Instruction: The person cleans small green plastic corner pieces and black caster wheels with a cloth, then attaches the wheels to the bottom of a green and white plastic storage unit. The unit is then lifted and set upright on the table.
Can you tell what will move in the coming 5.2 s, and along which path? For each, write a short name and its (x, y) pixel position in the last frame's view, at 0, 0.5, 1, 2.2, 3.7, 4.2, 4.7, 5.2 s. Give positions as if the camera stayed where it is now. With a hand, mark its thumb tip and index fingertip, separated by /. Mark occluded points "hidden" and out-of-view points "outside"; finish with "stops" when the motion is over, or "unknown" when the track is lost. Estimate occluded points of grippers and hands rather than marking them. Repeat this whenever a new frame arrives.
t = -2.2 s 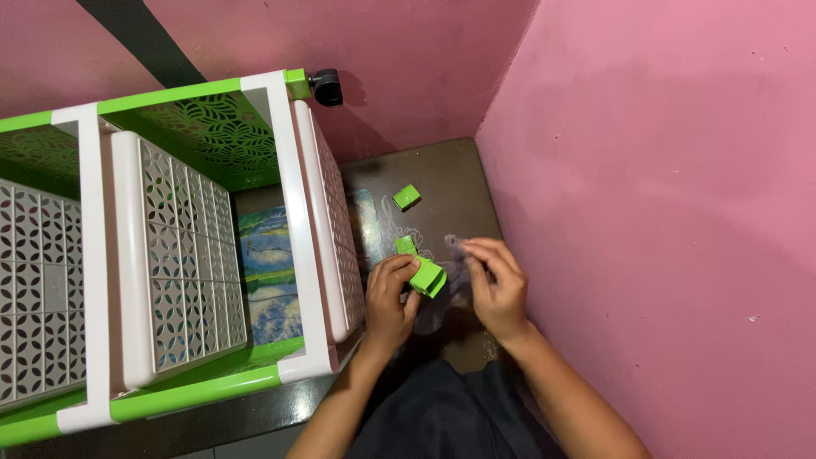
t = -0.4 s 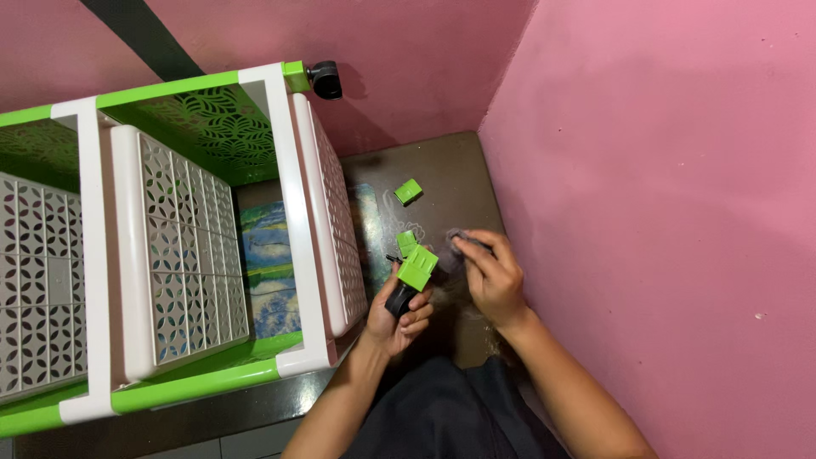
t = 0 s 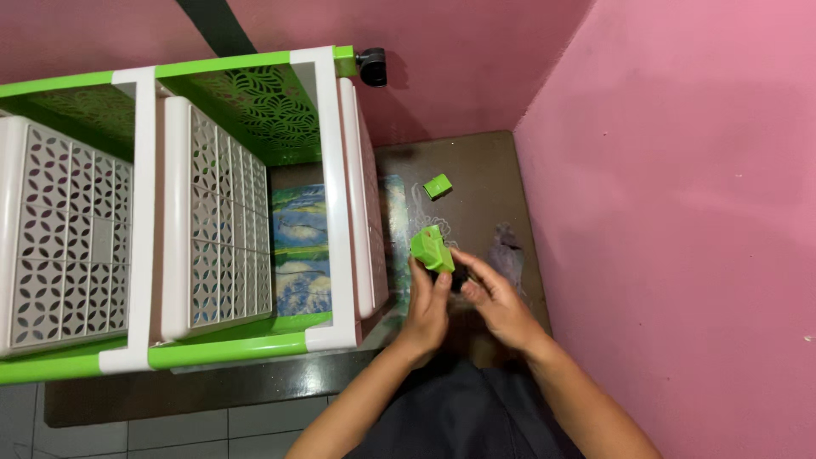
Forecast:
purple-grey cloth: (506, 261) (506, 261) (506, 261) (506, 261) (506, 261) (506, 261) (498, 278) (479, 254)
green corner piece with black caster wheel: (437, 256) (427, 309) (396, 328) (410, 311) (369, 340) (387, 335) stops
green corner piece with black caster wheel: (437, 244) (437, 244) (437, 244) (437, 244) (435, 249) (451, 269) (455, 273) (459, 274)
left hand: (445, 274)/(426, 241) (372, 363)/(348, 309) (355, 366)/(323, 316) (357, 369)/(325, 318) (462, 341)/(465, 318) (462, 258)/(449, 245) (444, 260)/(452, 246) (450, 263)/(461, 252)
right hand: (461, 287)/(453, 251) (433, 324)/(421, 298) (402, 351)/(392, 335) (400, 336)/(398, 311) (440, 280)/(434, 254) (472, 297)/(466, 277) (493, 272)/(490, 261) (474, 258)/(468, 244)

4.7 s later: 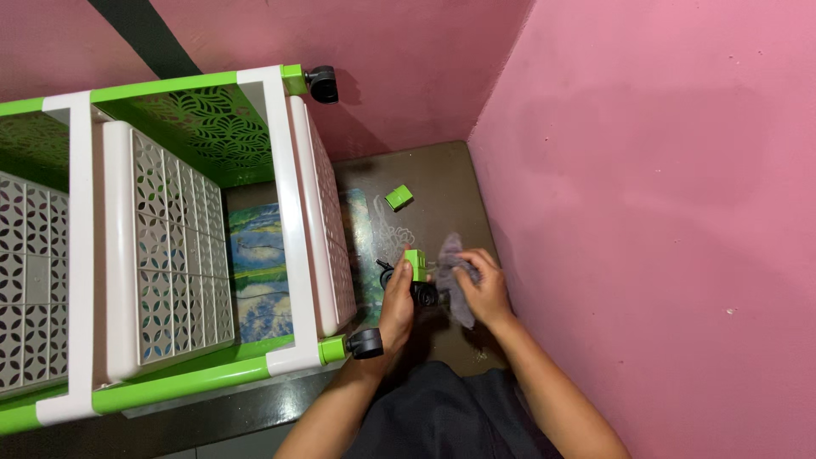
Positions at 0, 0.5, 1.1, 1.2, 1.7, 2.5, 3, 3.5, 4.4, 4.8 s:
purple-grey cloth: (454, 278) (428, 256) (461, 266) (450, 278) (470, 263) (439, 278) (460, 270) (468, 254) (440, 277) (470, 261)
green corner piece with black caster wheel: (420, 278) (422, 277) (425, 277) (431, 289) (435, 282) (421, 291) (423, 287) (417, 298) (431, 308) (424, 298)
left hand: (405, 266)/(414, 252) (410, 268)/(422, 257) (429, 286)/(430, 260) (446, 297)/(435, 260) (437, 298)/(434, 272) (408, 274)/(424, 258) (401, 270)/(419, 257) (393, 272)/(411, 259) (418, 275)/(437, 275) (406, 272)/(430, 263)
right hand: (453, 273)/(450, 263) (429, 261)/(424, 248) (464, 250)/(452, 242) (460, 262)/(450, 250) (460, 261)/(471, 236) (445, 285)/(433, 269) (442, 292)/(429, 282) (477, 262)/(466, 248) (452, 290)/(438, 279) (466, 271)/(459, 260)

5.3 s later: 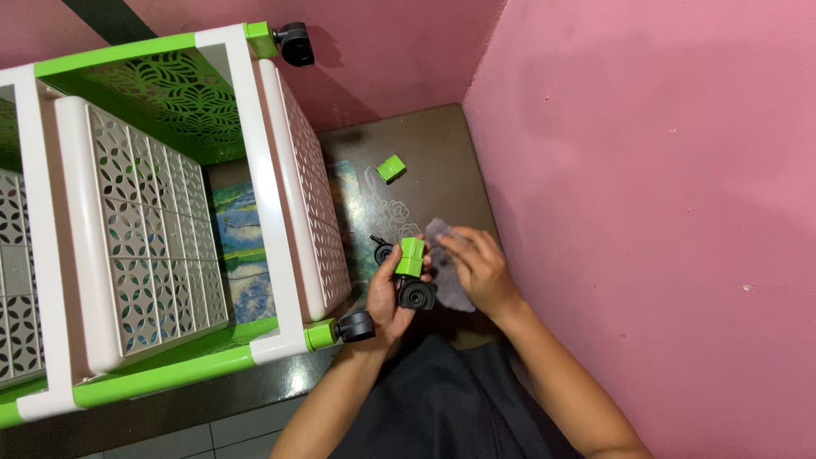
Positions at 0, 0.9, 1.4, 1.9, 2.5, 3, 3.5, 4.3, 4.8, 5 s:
purple-grey cloth: (446, 265) (414, 292) (421, 289) (423, 293) (411, 284) (432, 263) (426, 260) (434, 255) (425, 284) (443, 276)
green corner piece with black caster wheel: (412, 272) (402, 255) (400, 250) (401, 249) (395, 247) (402, 253) (404, 253) (402, 251) (406, 242) (420, 242)
left hand: (396, 248)/(420, 240) (384, 235)/(404, 229) (382, 233)/(403, 220) (381, 232)/(401, 217) (374, 229)/(400, 213) (378, 229)/(408, 217) (385, 228)/(410, 221) (379, 223)/(409, 217) (376, 227)/(406, 216) (398, 237)/(416, 220)
right hand: (452, 258)/(443, 244) (415, 298)/(410, 278) (413, 280)/(414, 271) (420, 285)/(420, 270) (412, 294)/(409, 280) (429, 291)/(428, 273) (423, 293)/(412, 276) (448, 279)/(437, 269) (424, 280)/(432, 253) (447, 249)/(443, 242)

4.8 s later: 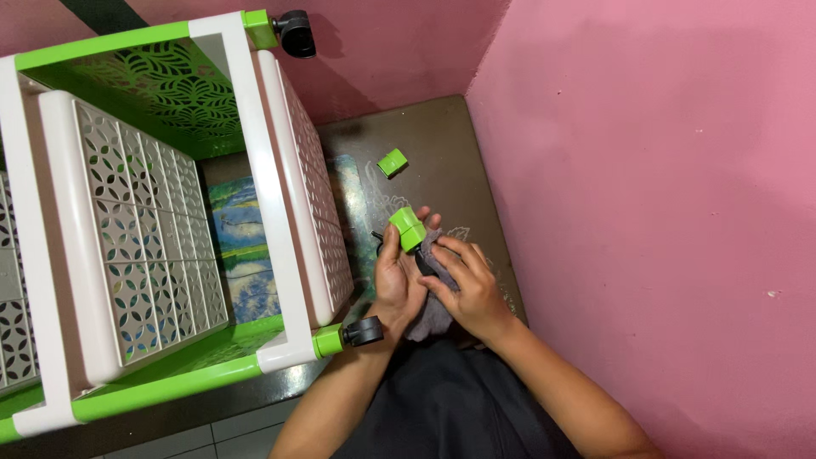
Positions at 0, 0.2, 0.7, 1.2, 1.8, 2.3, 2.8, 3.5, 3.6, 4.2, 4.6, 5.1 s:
purple-grey cloth: (433, 283) (451, 274) (444, 245) (462, 250) (449, 260) stops
green corner piece with black caster wheel: (414, 240) (428, 240) (413, 236) (411, 246) (391, 306) hidden hidden hidden hidden hidden hidden hidden
left hand: (382, 225)/(413, 213) (405, 234)/(423, 217) (420, 244)/(413, 219) (426, 251)/(411, 235) (363, 331)/(347, 319) (346, 349)/(333, 342) (312, 349)/(247, 344) (342, 327)/(245, 346) (340, 325)/(244, 348) (342, 329)/(251, 349) (344, 329)/(258, 345) (383, 349)/(361, 320)
right hand: (433, 279)/(441, 251) (456, 247)/(452, 240) (446, 269)/(442, 255) (449, 266)/(443, 233) (393, 312)/(398, 298) (374, 316)/(371, 303) (364, 311)/(360, 302) (358, 321)/(355, 305) (356, 317)/(354, 306) (348, 317)/(350, 303) (353, 321)/(351, 306) (391, 276)/(388, 255)

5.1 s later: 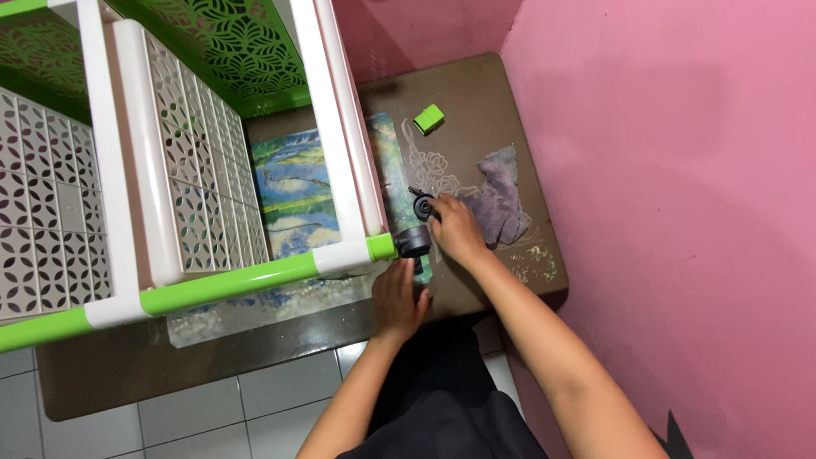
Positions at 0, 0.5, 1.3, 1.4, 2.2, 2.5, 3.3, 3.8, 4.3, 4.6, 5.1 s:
purple-grey cloth: (497, 204) (497, 204) (497, 204) (497, 204) (497, 204) (497, 204) (497, 204) (497, 204) (505, 171) (474, 137) (504, 118)
small green corner piece: (428, 119) (428, 119) (436, 183) (439, 183) (457, 184) (469, 173) (484, 158) (489, 150) (464, 160) stops
black caster wheel: (425, 207) (460, 142) (499, 164) (500, 172) (507, 186) (521, 176) (510, 180) (508, 163) (485, 148) (480, 143) (465, 127)
left hand: (425, 292)/(405, 261) (448, 208)/(427, 176) (421, 170)/(434, 166) (424, 170)/(438, 167) (443, 164)/(457, 168) (459, 150)/(470, 153) (473, 135)/(475, 141) (483, 131)/(485, 140) (445, 142)/(455, 138) (458, 165)/(455, 153) (451, 152)/(454, 131)
right hand: (432, 222)/(429, 201) (451, 145)/(455, 132) (484, 166)/(479, 135) (486, 171)/(480, 142) (490, 178)/(494, 166) (499, 167)/(515, 142) (513, 130)/(506, 145) (512, 118)/(497, 135) (500, 185)/(500, 172) (490, 155)/(485, 130) (489, 150)/(489, 133)

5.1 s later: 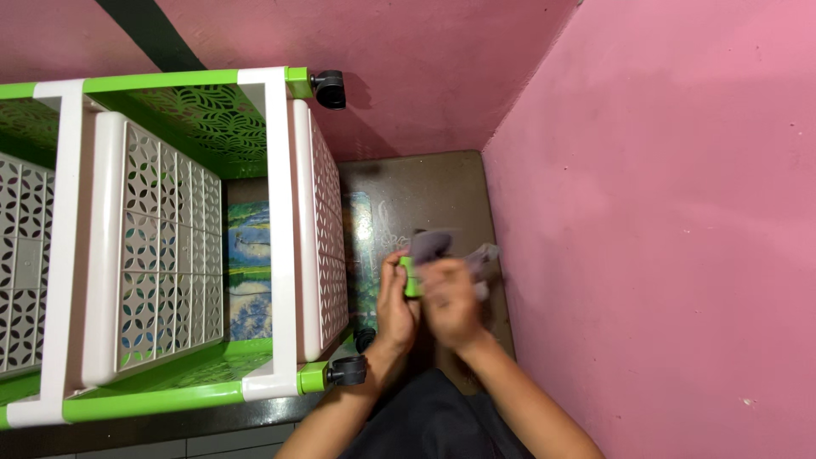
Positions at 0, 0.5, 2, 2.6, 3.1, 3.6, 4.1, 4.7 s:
purple-grey cloth: (444, 255) (412, 264) (451, 273) (445, 294) (484, 267) (470, 254) (402, 272) (415, 254)
small green corner piece: (409, 277) (398, 282) (399, 277) (409, 269) (407, 283) (394, 272) (387, 264) (427, 302)
black caster wheel: (421, 235) (414, 244) (392, 241) (412, 241) (407, 246) (390, 248) (376, 245) hidden
left hand: (396, 269)/(403, 248) (382, 268)/(389, 251) (386, 262)/(408, 253) (391, 265)/(415, 255) (387, 263)/(422, 263) (375, 256)/(410, 255) (371, 260)/(403, 251) (429, 290)/(431, 260)
right hand: (430, 275)/(432, 261) (428, 277)/(415, 266) (426, 291)/(416, 281) (429, 287)/(426, 276) (428, 277)/(425, 270) (443, 264)/(447, 255) (410, 304)/(407, 291) (428, 269)/(429, 261)

